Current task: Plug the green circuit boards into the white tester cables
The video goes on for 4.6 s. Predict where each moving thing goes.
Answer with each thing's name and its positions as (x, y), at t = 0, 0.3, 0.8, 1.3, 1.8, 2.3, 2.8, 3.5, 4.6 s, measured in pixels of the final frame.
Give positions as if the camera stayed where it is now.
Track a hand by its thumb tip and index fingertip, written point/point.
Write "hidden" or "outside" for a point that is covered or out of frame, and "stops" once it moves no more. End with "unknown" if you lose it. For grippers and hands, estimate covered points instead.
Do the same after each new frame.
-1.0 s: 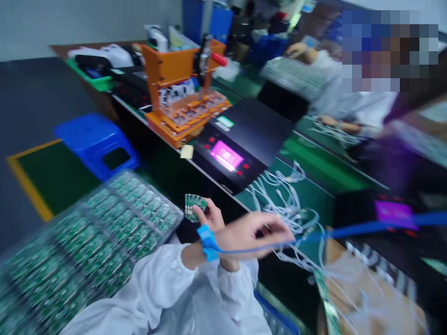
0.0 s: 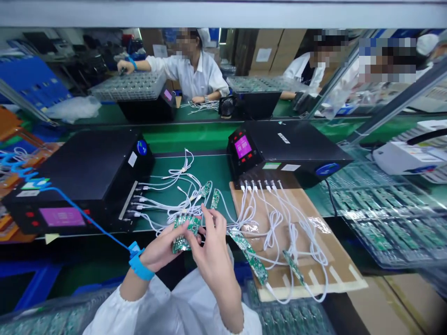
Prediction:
stack of green circuit boards: (185, 234) (153, 187) (163, 130) (162, 134) (162, 134) (164, 136) (164, 135) (165, 135) hidden
white tester cable: (184, 167) (184, 167) (185, 169) (179, 165) (179, 166) (180, 166) (181, 167) (181, 166) (175, 163)
left hand: (192, 218)/(196, 214) (159, 181)/(162, 174) (173, 128)/(167, 125) (170, 132)/(160, 130) (172, 132)/(163, 131) (173, 134)/(164, 132) (173, 134)/(164, 132) (172, 133)/(165, 135) unknown
right hand: (192, 228)/(200, 203) (186, 146)/(193, 147) (186, 156)/(189, 151) (172, 147)/(175, 152) (175, 144)/(177, 152) (175, 145)/(177, 153) (175, 146)/(177, 154) (177, 142)/(179, 151) (173, 141)/(176, 144)

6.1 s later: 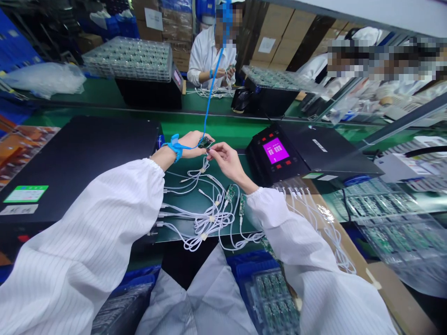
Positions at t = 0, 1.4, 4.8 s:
stack of green circuit boards: (204, 142) (198, 133) hidden
left hand: (208, 150)/(213, 142) (209, 140)/(207, 133) unknown
right hand: (209, 150)/(211, 150) (208, 150)/(210, 150) (199, 155)/(199, 163)

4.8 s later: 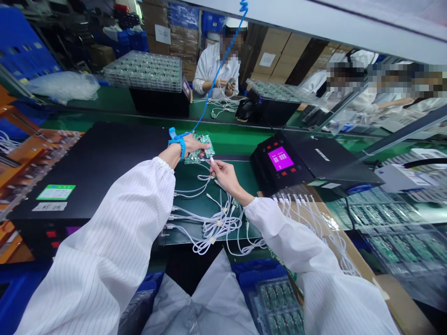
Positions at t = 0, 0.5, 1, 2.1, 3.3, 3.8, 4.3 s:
stack of green circuit boards: hidden (201, 147) (205, 148) (211, 146) (207, 146) stops
right hand: (210, 161)/(208, 168) (215, 169)/(210, 157) (237, 148)/(228, 145) (231, 144)/(228, 147) (231, 142)/(229, 146) (231, 142)/(228, 145) (228, 145)/(224, 148)

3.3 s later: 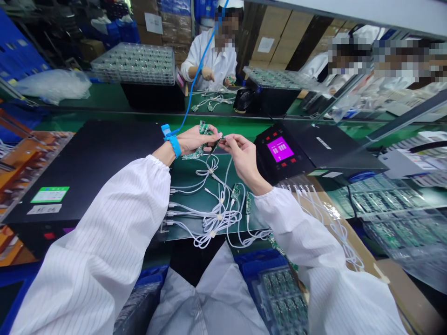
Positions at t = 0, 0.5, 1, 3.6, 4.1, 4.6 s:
stack of green circuit boards: (201, 140) (201, 140) (201, 141) (197, 155) (221, 174) (219, 173)
left hand: (230, 136)/(216, 136) (229, 134)/(216, 136) (226, 138)/(214, 137) (207, 158)/(207, 158) (227, 182)/(221, 180) (224, 183)/(218, 181)
right hand: (226, 134)/(225, 139) (226, 134)/(224, 138) (223, 137)/(220, 141) (225, 182)/(223, 179) (230, 184)/(221, 181) (240, 184)/(236, 178)

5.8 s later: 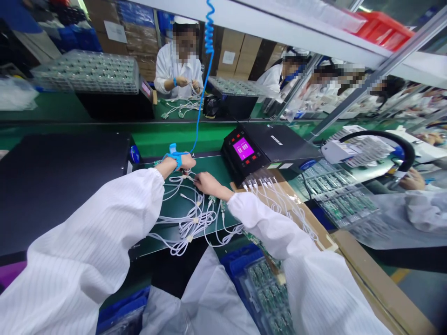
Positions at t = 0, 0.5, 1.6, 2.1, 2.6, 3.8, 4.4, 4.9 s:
white tester cable: (199, 197) (207, 198) (209, 196) (209, 196) (209, 197) (203, 195) stops
right hand: (196, 183)/(196, 185) (199, 180)/(202, 184) (203, 176)/(203, 182) (203, 175)/(203, 181) (203, 175)/(203, 181) (200, 177)/(196, 181) (197, 178)/(195, 176) (208, 174)/(208, 176)

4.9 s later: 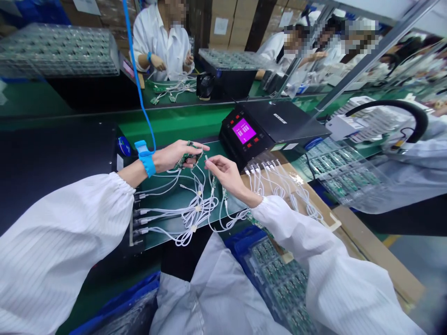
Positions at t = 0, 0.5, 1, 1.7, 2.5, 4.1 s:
white tester cable: (200, 184) (203, 184) (203, 184) (202, 184) (201, 186) (196, 174)
white tester cable: (186, 188) (186, 188) (186, 188) (186, 188) (186, 188) (179, 194)
left hand: (206, 151)/(210, 151) (211, 157)/(212, 154) (211, 159)/(213, 156) (212, 158)/(213, 158) (217, 162)/(215, 162) unknown
right hand: (206, 162)/(206, 164) (210, 160)/(206, 161) (212, 159)/(208, 161) (212, 159)/(211, 155) (211, 160)/(218, 155) (188, 197)/(186, 194)

